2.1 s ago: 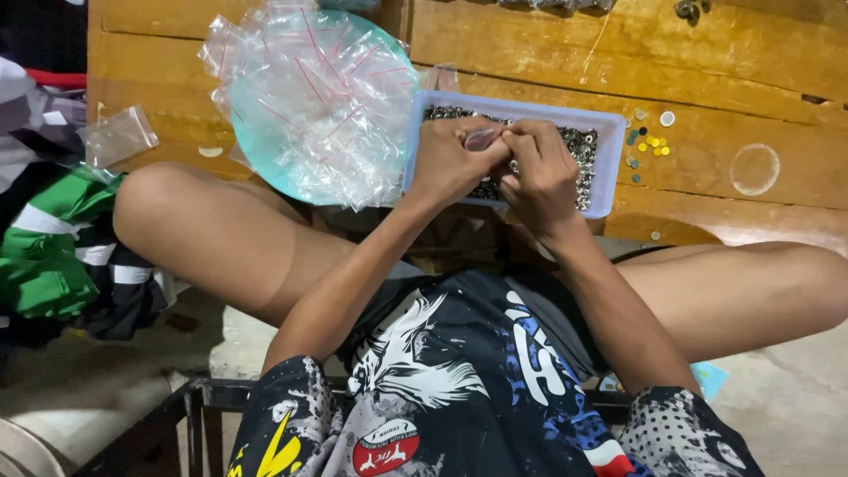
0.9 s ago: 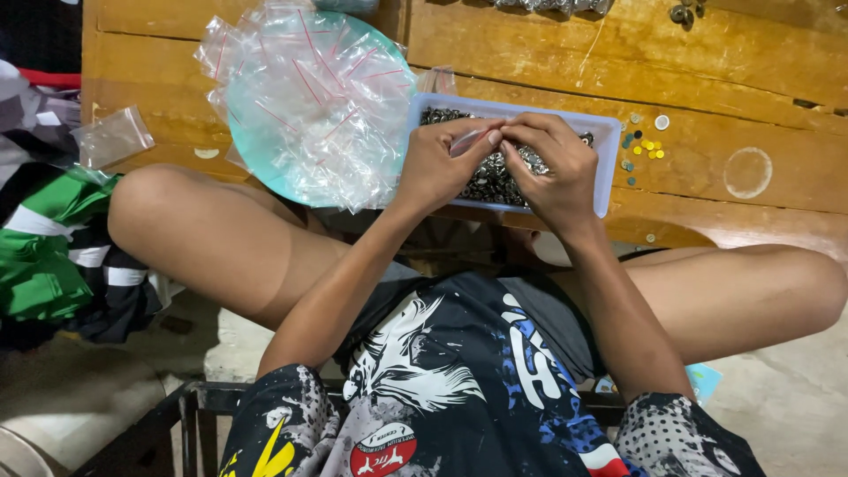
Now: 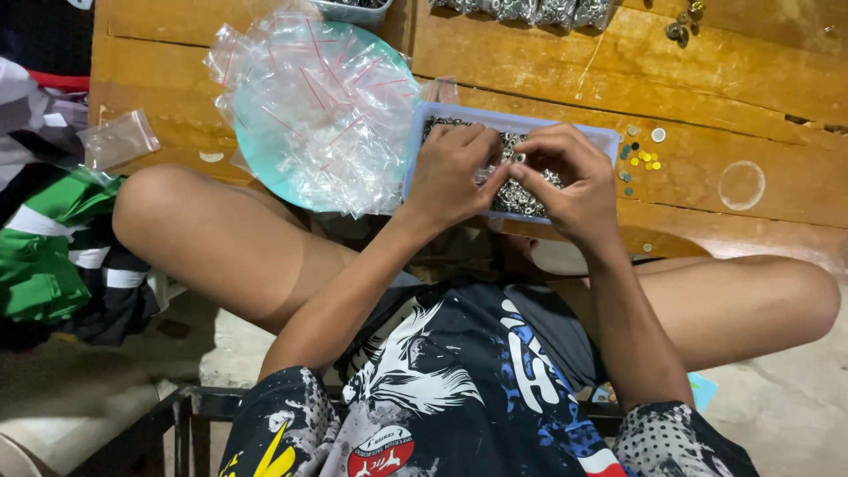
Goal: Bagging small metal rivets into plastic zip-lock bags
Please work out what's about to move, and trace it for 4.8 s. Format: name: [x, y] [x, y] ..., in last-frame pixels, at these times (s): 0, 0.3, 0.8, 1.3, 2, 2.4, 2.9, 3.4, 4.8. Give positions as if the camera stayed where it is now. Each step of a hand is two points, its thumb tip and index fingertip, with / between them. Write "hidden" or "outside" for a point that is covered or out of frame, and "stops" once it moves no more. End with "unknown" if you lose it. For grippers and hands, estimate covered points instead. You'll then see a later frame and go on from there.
small clear zip-lock bag: [501, 162] [504, 171] [510, 164] [466, 122] [496, 151] [495, 151] [445, 119] [457, 121] [518, 160]
left hand: [511, 163]/[493, 162] [506, 175]/[499, 160] [526, 190]/[526, 151] [483, 117]/[488, 102] [516, 167]/[512, 142] [504, 167]/[505, 136] [463, 119]/[463, 100] [476, 122]/[472, 109] [519, 179]/[517, 150]
right hand: [508, 165]/[519, 143] [514, 174]/[507, 154] [534, 166]/[527, 158] [505, 187]/[489, 152] [542, 163]/[537, 152] [550, 159]/[544, 149] [458, 186]/[455, 161] [528, 180]/[511, 167] [547, 150]/[532, 142]

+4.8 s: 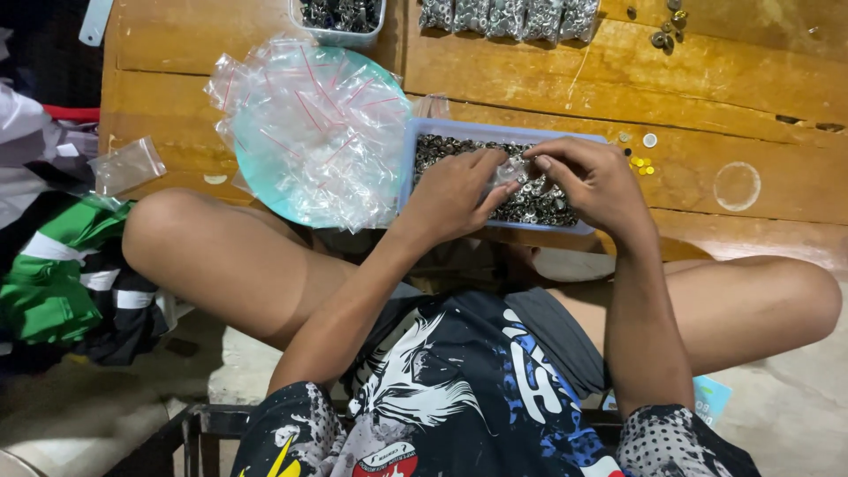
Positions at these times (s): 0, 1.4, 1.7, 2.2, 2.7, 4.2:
small clear zip-lock bag: [510, 171] [494, 163] [501, 168] [481, 148] [483, 153] [499, 168]
left hand: [512, 189]/[509, 161] [506, 182]/[498, 151] [508, 187]/[504, 153] [503, 157]/[494, 136] [503, 159]/[494, 139] [506, 184]/[503, 156]
right hand: [538, 160]/[523, 152] [545, 165]/[534, 153] [535, 162]/[524, 151] [511, 208]/[492, 200] [545, 175]/[529, 160] [520, 194]/[519, 164]

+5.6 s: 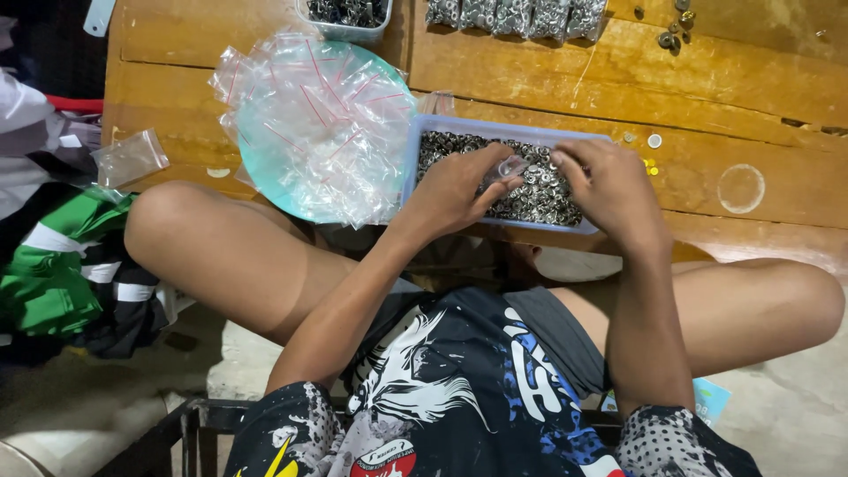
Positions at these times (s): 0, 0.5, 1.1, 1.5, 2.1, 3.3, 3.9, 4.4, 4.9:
left hand: [515, 185]/[517, 156] [512, 183]/[512, 152] [514, 184]/[511, 154] [509, 189]/[511, 155] [512, 181]/[511, 150] [511, 175]/[497, 155] [508, 176]/[505, 145] [508, 179]/[506, 146] [510, 191]/[513, 152]
right hand: [555, 158]/[554, 144] [535, 195]/[512, 184] [554, 157]/[542, 146] [525, 154]/[510, 127] [525, 154]/[523, 149] [628, 136]/[633, 134] [525, 190]/[506, 184] [578, 147]/[573, 134] [538, 169]/[528, 153]

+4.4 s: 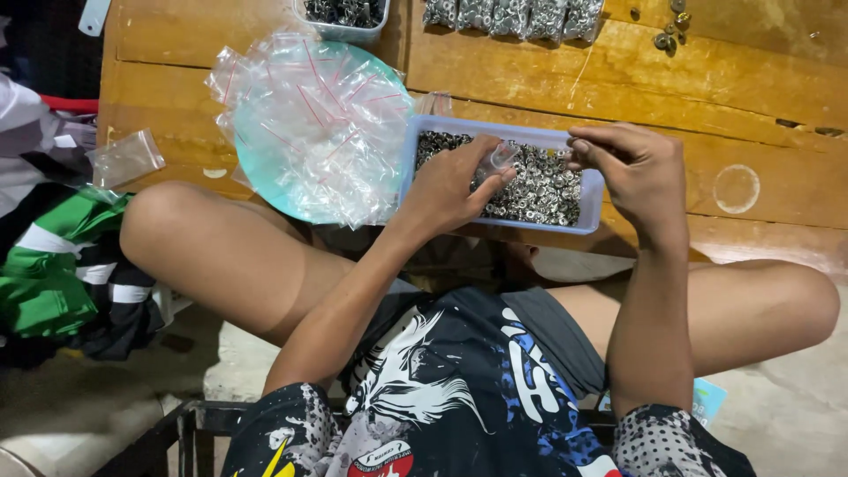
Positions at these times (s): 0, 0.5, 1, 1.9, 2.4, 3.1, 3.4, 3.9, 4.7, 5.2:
small clear zip-lock bag: [497, 160] [507, 169] [499, 164] [500, 166] [499, 166] [500, 163] [496, 166] [500, 165] [489, 154] [474, 147]
left hand: [505, 179]/[503, 146] [507, 191]/[509, 152] [508, 187]/[506, 153] [509, 185]/[507, 155] [512, 184]/[502, 161] [512, 184]/[509, 153] [508, 182]/[507, 151] [509, 186]/[506, 155] [506, 165]/[502, 141] [500, 152]/[489, 133]
right hand: [574, 148]/[570, 134] [534, 169]/[525, 153] [570, 166]/[552, 161] [533, 173]/[539, 174] [619, 152]/[612, 149] [567, 141]/[561, 136] [515, 183]/[512, 167] [545, 163]/[538, 152] [547, 158]/[542, 151] [510, 197]/[499, 188]

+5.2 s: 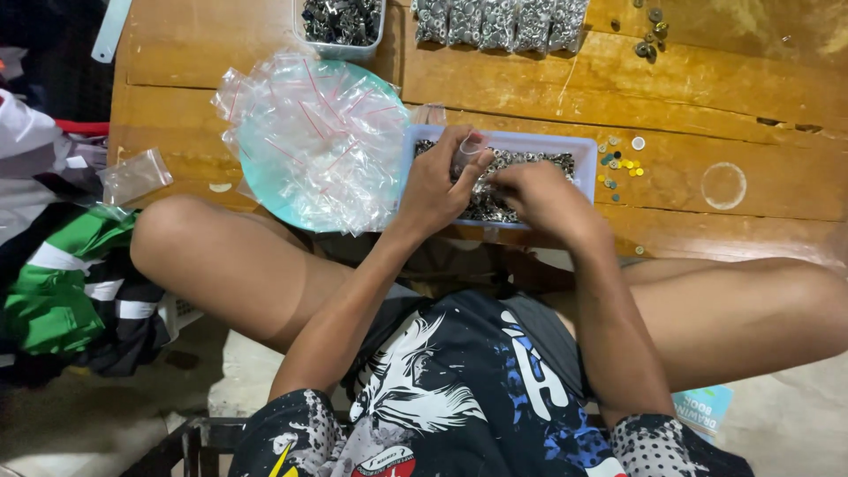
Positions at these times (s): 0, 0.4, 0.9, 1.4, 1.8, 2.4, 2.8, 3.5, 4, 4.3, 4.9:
small clear zip-lock bag: [468, 152] [472, 153] [474, 155] [480, 160] [474, 180] [472, 188] [473, 184] [477, 186] [477, 183] [476, 170] [467, 147]
left hand: [492, 156]/[481, 138] [497, 160]/[485, 141] [499, 159]/[485, 141] [498, 168]/[489, 147] [502, 186]/[503, 155] [493, 177]/[502, 164] [502, 184]/[505, 156] [492, 191]/[478, 177] [492, 190]/[480, 174] [490, 194]/[487, 160] [492, 158]/[498, 136]
right hand: [505, 200]/[493, 192] [529, 180]/[520, 169] [532, 168]/[521, 159] [530, 166]/[518, 149] [509, 176]/[504, 153] [501, 177]/[503, 155] [502, 169]/[487, 155] [497, 181]/[485, 174] [497, 184]/[483, 173] [489, 186]/[486, 177] [516, 172]/[516, 150]

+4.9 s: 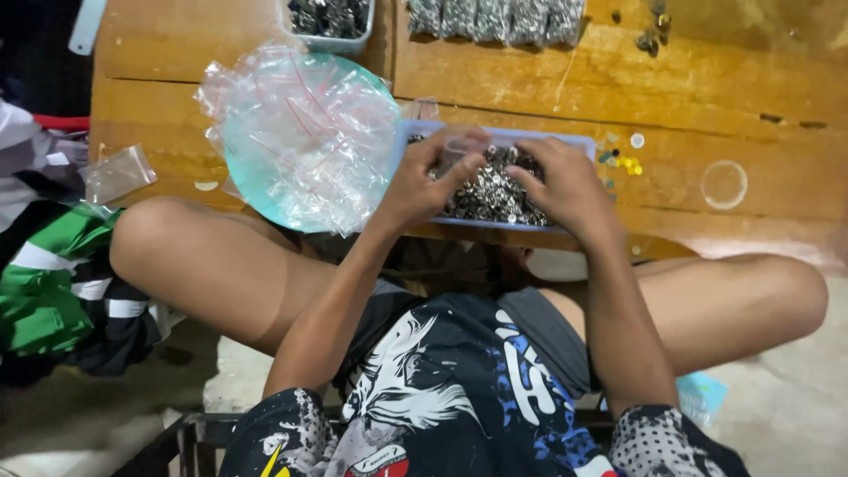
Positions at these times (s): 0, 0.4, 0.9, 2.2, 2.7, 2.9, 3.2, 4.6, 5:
small clear zip-lock bag: [458, 150] [456, 144] [464, 148] [483, 174] [475, 164] [466, 155] [463, 155] [488, 173] [488, 174]
left hand: [484, 161]/[490, 138] [483, 157]/[471, 104] [493, 164]/[486, 122] [505, 197]/[503, 151] [500, 177]/[500, 140] [492, 169]/[485, 127] [491, 170]/[479, 133] [500, 199]/[496, 158] [502, 197]/[497, 156]
right hand: [511, 173]/[512, 149] [492, 202]/[476, 192] [512, 171]/[504, 159] [498, 157]/[489, 143] [523, 147]/[511, 141] [491, 176]/[480, 156] [495, 201]/[482, 195] [518, 170]/[511, 153] [518, 178]/[507, 159]

